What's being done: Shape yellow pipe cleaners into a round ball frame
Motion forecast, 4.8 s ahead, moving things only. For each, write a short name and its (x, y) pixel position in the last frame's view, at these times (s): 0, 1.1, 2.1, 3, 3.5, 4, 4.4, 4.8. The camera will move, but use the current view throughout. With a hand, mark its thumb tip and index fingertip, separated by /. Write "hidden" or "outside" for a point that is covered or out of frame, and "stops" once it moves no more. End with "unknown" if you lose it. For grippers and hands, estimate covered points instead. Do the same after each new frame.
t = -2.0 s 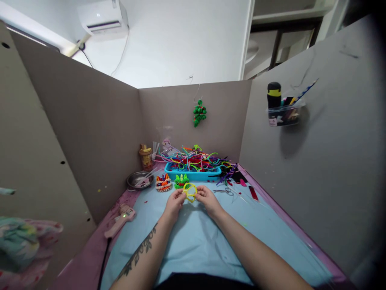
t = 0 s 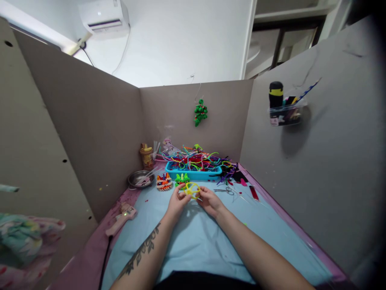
yellow pipe cleaner ball frame: (192, 191) (193, 195) (193, 191) (191, 200) (190, 201) (190, 194) stops
left hand: (192, 195)/(186, 186) (193, 197)/(187, 186) (186, 189)/(183, 188) (184, 192)/(185, 190) (186, 195)/(187, 190) (184, 190)/(184, 187) (186, 194)/(186, 190) (185, 193)/(186, 191)
right hand: (200, 191)/(200, 189) (198, 193)/(196, 194) (197, 193)/(198, 196) (196, 200)/(196, 202) stops

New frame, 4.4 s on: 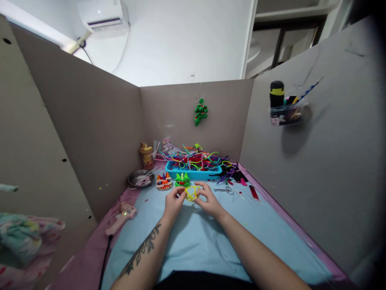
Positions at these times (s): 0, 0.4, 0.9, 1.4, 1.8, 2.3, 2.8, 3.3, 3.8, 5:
yellow pipe cleaner ball frame: (192, 193) (191, 194) (192, 194) (192, 194) (192, 194) (192, 193) (191, 193) (192, 194) (192, 195) (188, 207)
left hand: (186, 193)/(186, 189) (185, 193)/(186, 191) (185, 190)/(186, 192) (186, 190)/(186, 194) (186, 191)/(186, 190) (187, 194)/(187, 192) (187, 193)/(185, 193) (186, 191)/(186, 194) (187, 192)/(187, 195) (188, 194)/(190, 202)
right hand: (195, 199)/(196, 199) (195, 199)/(196, 200) (196, 199)/(196, 200) (196, 199)/(197, 200) (196, 198)/(197, 199) (196, 199)/(197, 199) (196, 198)/(197, 199) (197, 198)/(197, 199) (196, 199)/(197, 200) (193, 207)/(194, 209)

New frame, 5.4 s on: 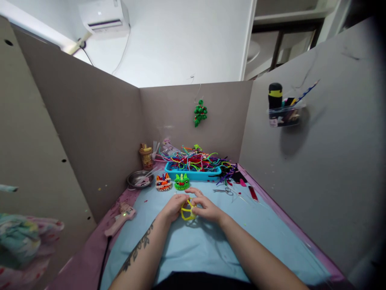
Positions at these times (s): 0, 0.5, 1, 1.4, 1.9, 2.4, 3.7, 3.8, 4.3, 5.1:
yellow pipe cleaner ball frame: (188, 209) (189, 207) (189, 203) (191, 198) (194, 191) (194, 195) (194, 191) (194, 191) (193, 192) (192, 195)
left hand: (190, 198)/(189, 204) (188, 196)/(188, 192) (187, 195)/(187, 191) (187, 193)/(188, 196) (187, 192)/(190, 194) (189, 193)/(190, 198) stops
right hand: (191, 211)/(192, 212) (193, 208)/(194, 209) (194, 203)/(196, 205) (196, 198)/(197, 201) (199, 192)/(200, 196) (199, 193)/(199, 196) (200, 190)/(198, 190) (200, 189)/(198, 189) (199, 190)/(196, 188) (197, 194)/(198, 197)

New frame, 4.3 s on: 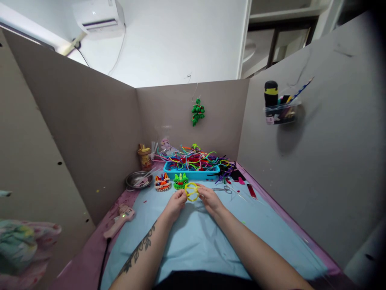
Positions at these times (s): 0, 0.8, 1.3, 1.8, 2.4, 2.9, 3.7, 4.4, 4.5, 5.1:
yellow pipe cleaner ball frame: (192, 192) (191, 195) (189, 200) (192, 191) (188, 191) (190, 190) (190, 189) (192, 187) (189, 188) (190, 193)
left hand: (189, 194)/(186, 198) (186, 192)/(186, 197) (186, 192)/(185, 199) (185, 190)/(185, 189) (189, 194)/(188, 195) (189, 195)/(189, 194) (188, 193)/(187, 195) (191, 194)/(184, 191) (189, 193)/(183, 188) (187, 199)/(192, 196)
right hand: (198, 189)/(195, 187) (196, 194)/(196, 196) (194, 201)/(195, 202) (197, 190)/(195, 193) (193, 194)/(195, 194) (192, 196)/(194, 195) (192, 195)/(195, 198) (191, 194)/(190, 193) (189, 196)/(188, 195) (196, 195)/(192, 191)

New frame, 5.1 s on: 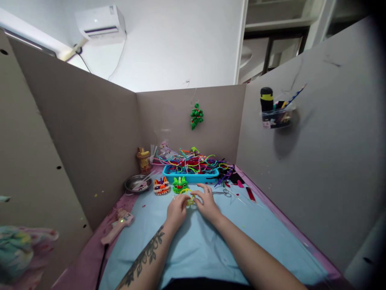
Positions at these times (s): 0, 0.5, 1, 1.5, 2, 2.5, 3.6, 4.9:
yellow pipe cleaner ball frame: (189, 197) (191, 199) (190, 199) (189, 198) (190, 195) (184, 192) (183, 172) (177, 177)
left hand: (186, 203)/(191, 199) (189, 198)/(184, 192) (189, 199)/(185, 192) (190, 199)/(185, 192) (184, 194)/(181, 191) (184, 195)/(181, 195) (183, 174)/(181, 177) (174, 180)/(172, 180)
right hand: (196, 199)/(191, 195) (195, 198)/(193, 199) (195, 201)/(193, 201) (195, 201)/(193, 200) (197, 197)/(195, 197) (205, 188)/(205, 187) (185, 167)/(184, 168) (194, 158)/(192, 157)

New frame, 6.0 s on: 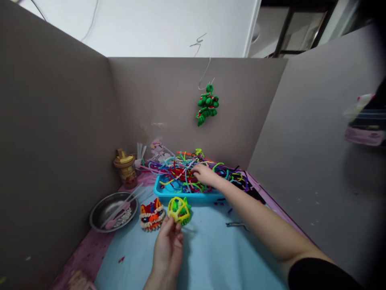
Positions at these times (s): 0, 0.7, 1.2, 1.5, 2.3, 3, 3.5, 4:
tangled pile of multicolored pipe cleaners: (189, 173) (190, 163) (189, 166) (187, 167) (189, 172) (190, 172) (189, 172) (192, 171)
right hand: (195, 174)/(191, 174) (201, 169)/(193, 162) (196, 175)/(192, 169) (195, 161)/(194, 162) (205, 170)/(199, 171) (216, 175)/(214, 178) (210, 163)/(207, 163) (160, 183)/(154, 181)

